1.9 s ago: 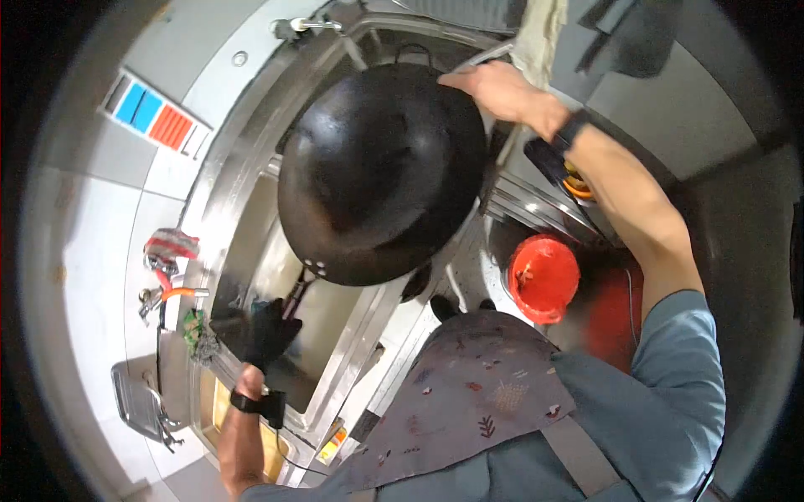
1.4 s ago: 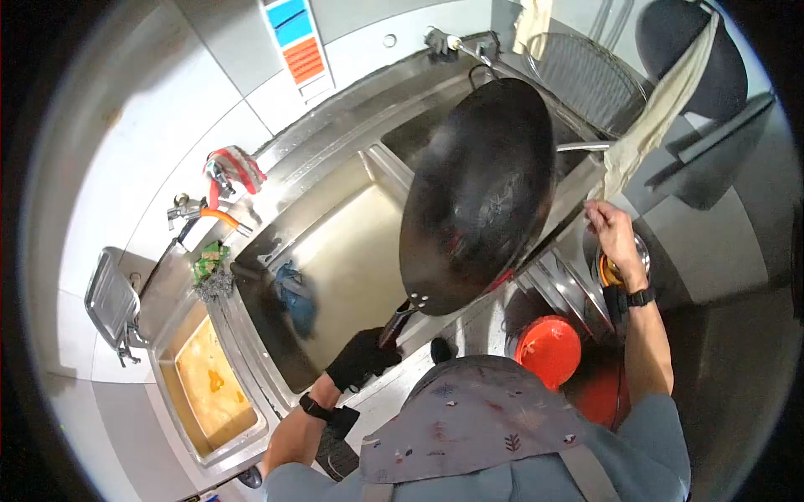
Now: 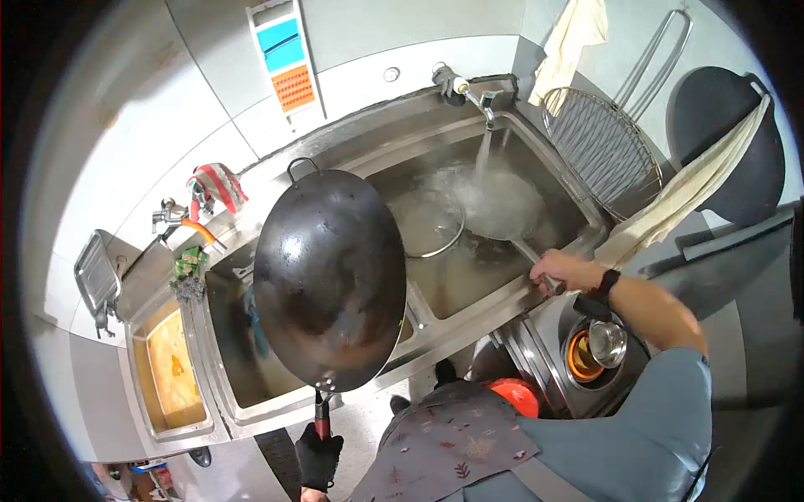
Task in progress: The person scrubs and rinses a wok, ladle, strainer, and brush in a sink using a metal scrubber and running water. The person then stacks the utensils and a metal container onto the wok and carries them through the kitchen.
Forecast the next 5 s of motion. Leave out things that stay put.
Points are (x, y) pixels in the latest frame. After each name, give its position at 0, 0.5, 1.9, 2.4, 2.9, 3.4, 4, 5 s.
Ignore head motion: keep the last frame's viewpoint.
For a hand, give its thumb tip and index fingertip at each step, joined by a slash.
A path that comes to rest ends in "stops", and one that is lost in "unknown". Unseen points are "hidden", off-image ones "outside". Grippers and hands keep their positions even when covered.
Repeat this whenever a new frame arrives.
black wok: (330, 279) (335, 298) (339, 307) (307, 328) (305, 312) (300, 309) (299, 310) (295, 318)
perforated steel strainer: (498, 205) (487, 237) (478, 163) (306, 309) (285, 322) (274, 319) (293, 296) (301, 287)
left hand: (338, 439)/(325, 437) (331, 451)/(319, 448) (337, 454)/(320, 447) (339, 459)/(327, 446) (343, 445)/(330, 432) (349, 427)/(339, 422) (341, 425)/(326, 418) (335, 439)/(317, 407)
right hand: (538, 284)/(542, 284) (503, 324)/(504, 324) (579, 363)/(596, 355) (426, 462)/(424, 446) (343, 432)/(342, 432) (320, 409)/(320, 417) (323, 401)/(321, 408) (416, 394)/(421, 401)

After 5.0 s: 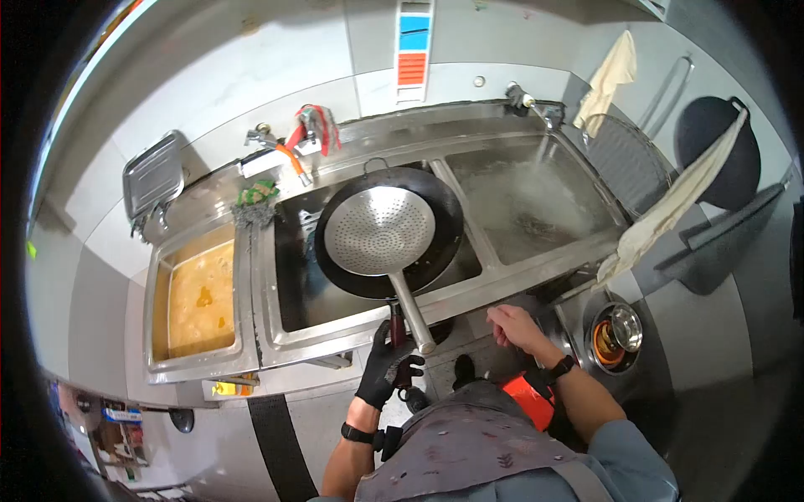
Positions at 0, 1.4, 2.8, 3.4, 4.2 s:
round metal ring rack: hidden hidden (535, 165) (543, 174) (552, 184)
left hand: (411, 346)/(392, 320) (446, 218)/(449, 211) (514, 165)/(514, 161) (491, 185)/(485, 180) (518, 234)/(503, 225)
right hand: (491, 311)/(490, 324) (533, 244)/(531, 243) (540, 172)/(542, 174) (495, 231)/(490, 231) (569, 198)/(572, 203)

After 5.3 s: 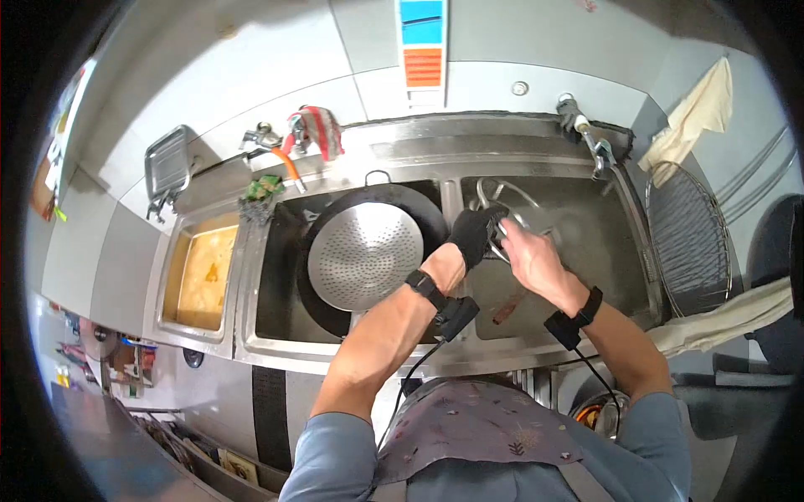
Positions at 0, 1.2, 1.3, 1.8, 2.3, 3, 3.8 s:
round metal ring rack: (509, 217) (370, 253) stops
ladle with wooden handle: (518, 299) (522, 267) (537, 243) (584, 197) (505, 222) (475, 236) (404, 246)
left hand: (498, 222)/(502, 215) (352, 266)/(335, 249) (357, 265)/(342, 247) (424, 256)/(421, 242) (478, 286)/(487, 292) (416, 324)/(417, 328) (330, 306)/(324, 301)
right hand: (509, 243)/(506, 220) (509, 273)/(517, 271) (514, 252)/(523, 252) (613, 188)/(605, 195) (487, 272)/(484, 262) (533, 206)/(531, 186) (551, 234)/(548, 224)

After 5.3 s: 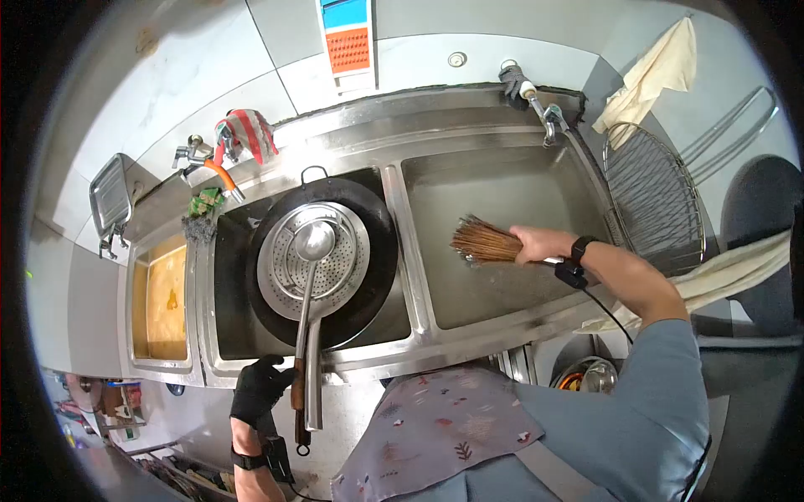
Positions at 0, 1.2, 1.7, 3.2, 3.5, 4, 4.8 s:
black wok: (322, 264) (322, 264) (322, 264) (301, 278) (318, 263) (329, 259) (289, 278)
ladle with wooden handle: (306, 301) (289, 321) (292, 321) (189, 455) stops
bamboo wok brush: (496, 243) (617, 258) (602, 271) (276, 303) stops
left hand: (293, 373)/(279, 361) (307, 362)/(301, 338) (313, 365)/(305, 348) (278, 415)/(297, 416) (284, 421)/(297, 422) (287, 422)/(296, 418) (273, 474)/(265, 463)
right hand: (522, 262)/(517, 243) (623, 319)/(633, 283) (622, 320)/(627, 293) (301, 336)/(317, 319) (325, 248)/(334, 233) (301, 180)/(305, 170) (236, 189)/(243, 190)

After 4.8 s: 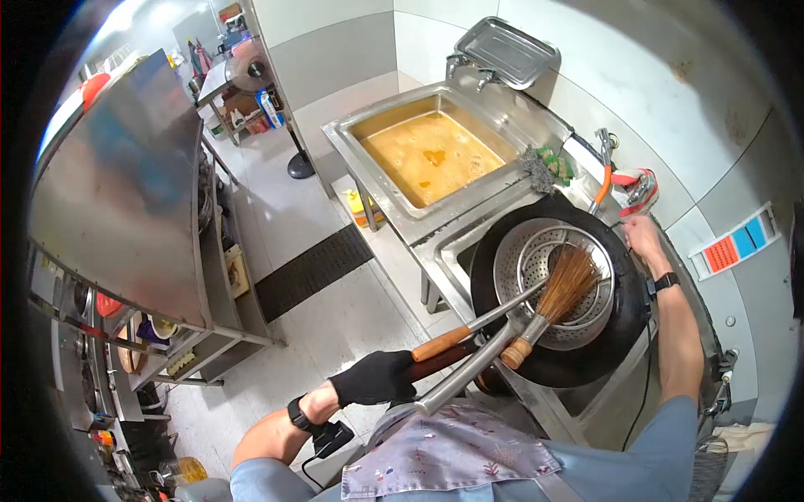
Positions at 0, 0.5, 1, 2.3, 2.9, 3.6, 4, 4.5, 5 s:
black wok: (559, 295) (436, 243) (417, 229) (422, 233) (412, 231) (427, 236) (433, 235) (331, 278) (198, 394)
rectangular metal tray: (506, 53) (506, 53) (506, 53) (462, 102) (422, 225) (439, 240) stops
left hand: (416, 391)/(410, 372) (303, 378)/(298, 360) (298, 370)/(289, 356) (305, 367)/(303, 355) (303, 376)/(301, 362) (259, 351)/(262, 339) (285, 316)/(300, 298) (221, 413)/(231, 384) (189, 483)/(169, 476)
right hand: (625, 225)/(625, 232) (497, 152)/(504, 156) (486, 126)/(494, 125) (524, 122)/(526, 125) (498, 245)/(508, 268) (492, 154)/(489, 161) (501, 162)/(492, 163) (369, 173)/(363, 180) (203, 306)/(202, 307)

